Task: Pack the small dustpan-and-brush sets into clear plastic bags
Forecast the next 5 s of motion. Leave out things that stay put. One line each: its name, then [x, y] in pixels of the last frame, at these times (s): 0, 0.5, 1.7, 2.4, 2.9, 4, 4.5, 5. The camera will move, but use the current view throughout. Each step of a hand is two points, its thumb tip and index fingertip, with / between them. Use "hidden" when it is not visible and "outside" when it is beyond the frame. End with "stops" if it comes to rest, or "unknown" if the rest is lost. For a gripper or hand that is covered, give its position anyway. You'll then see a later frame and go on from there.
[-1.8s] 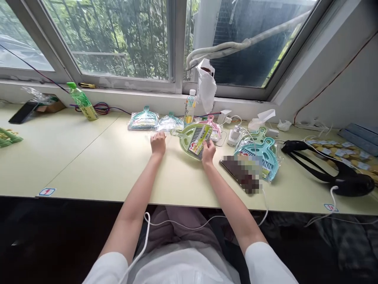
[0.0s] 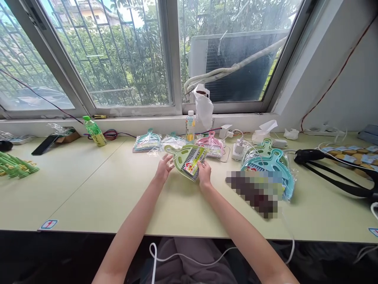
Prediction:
green dustpan-and-brush set: [188, 160] [189, 158] [191, 158] [198, 158] [189, 153] [190, 159] stops
colorful paper label card: [194, 162] [195, 161] [199, 161] [201, 166] [196, 160] [196, 163] stops
clear plastic bag: [171, 150] [178, 152] [185, 154] [195, 154] [186, 149] [184, 157] [181, 159] [179, 160]
left hand: [171, 156]/[171, 153] [184, 163]/[185, 162] [193, 166]/[191, 159] [194, 175]/[190, 156] [189, 168]/[183, 156] [185, 167]/[189, 165] [184, 169]/[189, 168] [182, 169]/[187, 167]
right hand: [198, 160]/[197, 160] [197, 161]/[199, 161] [201, 161]/[211, 156] [210, 155]/[212, 156] [193, 162]/[199, 157] [192, 165]/[204, 155] stops

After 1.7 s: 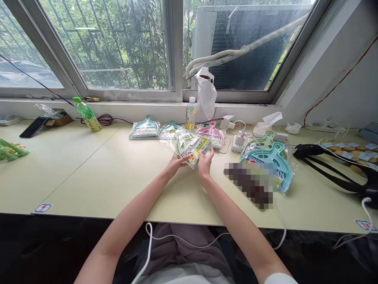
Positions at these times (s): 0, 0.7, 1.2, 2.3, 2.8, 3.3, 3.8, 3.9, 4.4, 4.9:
green dustpan-and-brush set: [190, 148] [197, 148] [189, 143] [189, 149] [188, 150] [187, 150] [188, 150] [187, 150] [185, 149] [183, 153]
colorful paper label card: [198, 151] [200, 157] [196, 150] [195, 153] [194, 154] stops
clear plastic bag: [184, 144] [194, 143] [185, 137] [182, 146] [179, 148] [177, 149] [177, 147] [176, 148] [176, 147] [173, 153]
left hand: [192, 156]/[190, 149] [192, 165]/[190, 146] [187, 158]/[182, 145] [183, 157]/[187, 155] [182, 159]/[187, 158] [180, 159]/[185, 157] [183, 157]/[187, 152] [180, 159]/[185, 154] [183, 159]/[189, 153] [185, 159]/[186, 155]
right hand: [200, 152]/[211, 147] [209, 145]/[212, 147] [192, 152]/[199, 147] [190, 155]/[204, 145] [190, 155]/[203, 145] [189, 155]/[202, 146] [190, 154]/[202, 146] [189, 155]/[201, 145] [187, 154]/[200, 145] [186, 154]/[199, 146]

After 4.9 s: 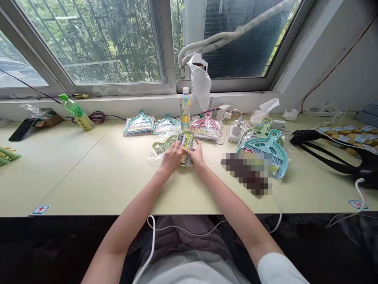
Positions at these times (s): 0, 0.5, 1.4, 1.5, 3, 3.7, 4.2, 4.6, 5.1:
green dustpan-and-brush set: [178, 147] [177, 148] [185, 140] [186, 138] [189, 130] [185, 131] stops
colorful paper label card: [187, 148] [186, 148] [190, 142] [190, 141] [195, 136] [191, 138] stops
clear plastic bag: [169, 148] [168, 149] [178, 136] [180, 133] [188, 129] [183, 130] stops
left hand: [180, 153]/[182, 148] [180, 154]/[180, 148] [172, 142]/[153, 135] [167, 140]/[147, 137] [199, 159]/[200, 157] [188, 146]/[185, 138] [184, 145]/[180, 135] [186, 146]/[183, 139] [185, 145]/[181, 141]
right hand: [181, 148]/[195, 139] [185, 150]/[191, 141] [191, 142]/[205, 135] [192, 141]/[206, 135] [197, 136]/[214, 127] [193, 138]/[207, 129] [193, 138]/[209, 130] [193, 139]/[210, 132] [192, 141]/[208, 132]

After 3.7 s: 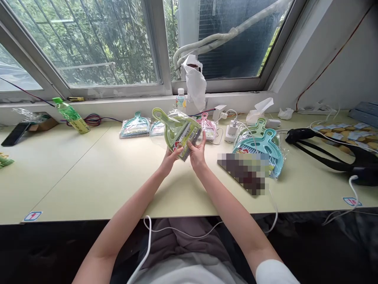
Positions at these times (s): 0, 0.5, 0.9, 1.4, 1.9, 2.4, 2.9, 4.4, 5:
green dustpan-and-brush set: [180, 133] [181, 133] [181, 135] [180, 135] [178, 135] [180, 136] [179, 136] [171, 142] [171, 143]
colorful paper label card: [187, 139] [187, 138] [187, 140] [186, 141] [185, 141] [186, 142] [186, 142] [175, 148] [174, 151]
clear plastic bag: [178, 132] [179, 132] [179, 134] [179, 135] [177, 135] [179, 136] [179, 136] [172, 143] [171, 144]
left hand: [183, 148]/[180, 139] [179, 146]/[175, 136] [181, 147]/[179, 141] [180, 147]/[177, 143] [179, 147]/[176, 142] [182, 148]/[176, 143] [183, 149]/[179, 143] [161, 148]/[162, 144] [166, 157]/[168, 152]
right hand: [188, 139]/[203, 130] [189, 139]/[205, 131] [188, 140]/[205, 132] [188, 142]/[204, 133] [187, 142]/[200, 132] [189, 143]/[201, 134] [189, 141]/[197, 129] [189, 145]/[192, 131] [188, 140]/[187, 141]

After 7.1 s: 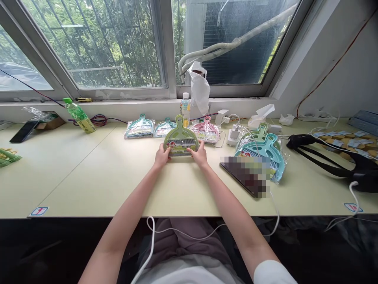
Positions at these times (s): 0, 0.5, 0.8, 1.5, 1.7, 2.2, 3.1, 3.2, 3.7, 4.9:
green dustpan-and-brush set: [180, 140] [179, 142] [179, 143] [204, 131] [202, 131] stops
colorful paper label card: [181, 148] [180, 148] [180, 149] [202, 136] [201, 136] [201, 139] stops
clear plastic bag: [180, 140] [179, 143] [179, 144] [204, 131] [202, 131] stops
bagged blue dustpan-and-brush set: [165, 128] [165, 128] [165, 128] [165, 128] [165, 128] [165, 128] [165, 128] [165, 128] [165, 136] [164, 155]
left hand: [171, 147]/[169, 145] [172, 146]/[167, 146] [172, 145]/[168, 146] [162, 145]/[165, 150] [163, 145]/[165, 151] [165, 147]/[166, 153] [161, 145]/[160, 137] [162, 138]/[161, 130] [162, 146]/[165, 149] [159, 150]/[156, 145]
right hand: [187, 149]/[195, 141] [190, 148]/[194, 142] [192, 148]/[194, 145] [216, 138]/[217, 134] [215, 137]/[217, 133] [213, 142]/[218, 139] [174, 161]/[172, 163] [176, 158]/[173, 159] [176, 156]/[174, 159] [182, 149]/[177, 146]

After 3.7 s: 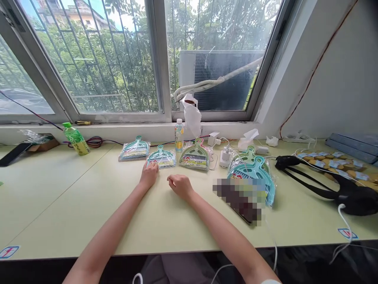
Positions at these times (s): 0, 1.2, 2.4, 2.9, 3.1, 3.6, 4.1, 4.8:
bagged blue dustpan-and-brush set: [161, 159] [159, 179] [163, 170] [160, 177] [163, 179] [162, 181] [162, 180] [164, 178]
left hand: [157, 169]/[160, 171] [154, 174]/[152, 168] [149, 170]/[155, 170] [138, 165]/[143, 165] [131, 161]/[138, 159] [149, 171]/[148, 171] [146, 170]/[146, 171] [146, 168]/[145, 170]
right hand: [171, 180]/[168, 182] [177, 173]/[172, 170] [171, 175]/[174, 174] [170, 177]/[175, 173] [172, 176]/[176, 172] [172, 175]/[174, 172] [174, 171]/[177, 168] [173, 176]/[176, 169]

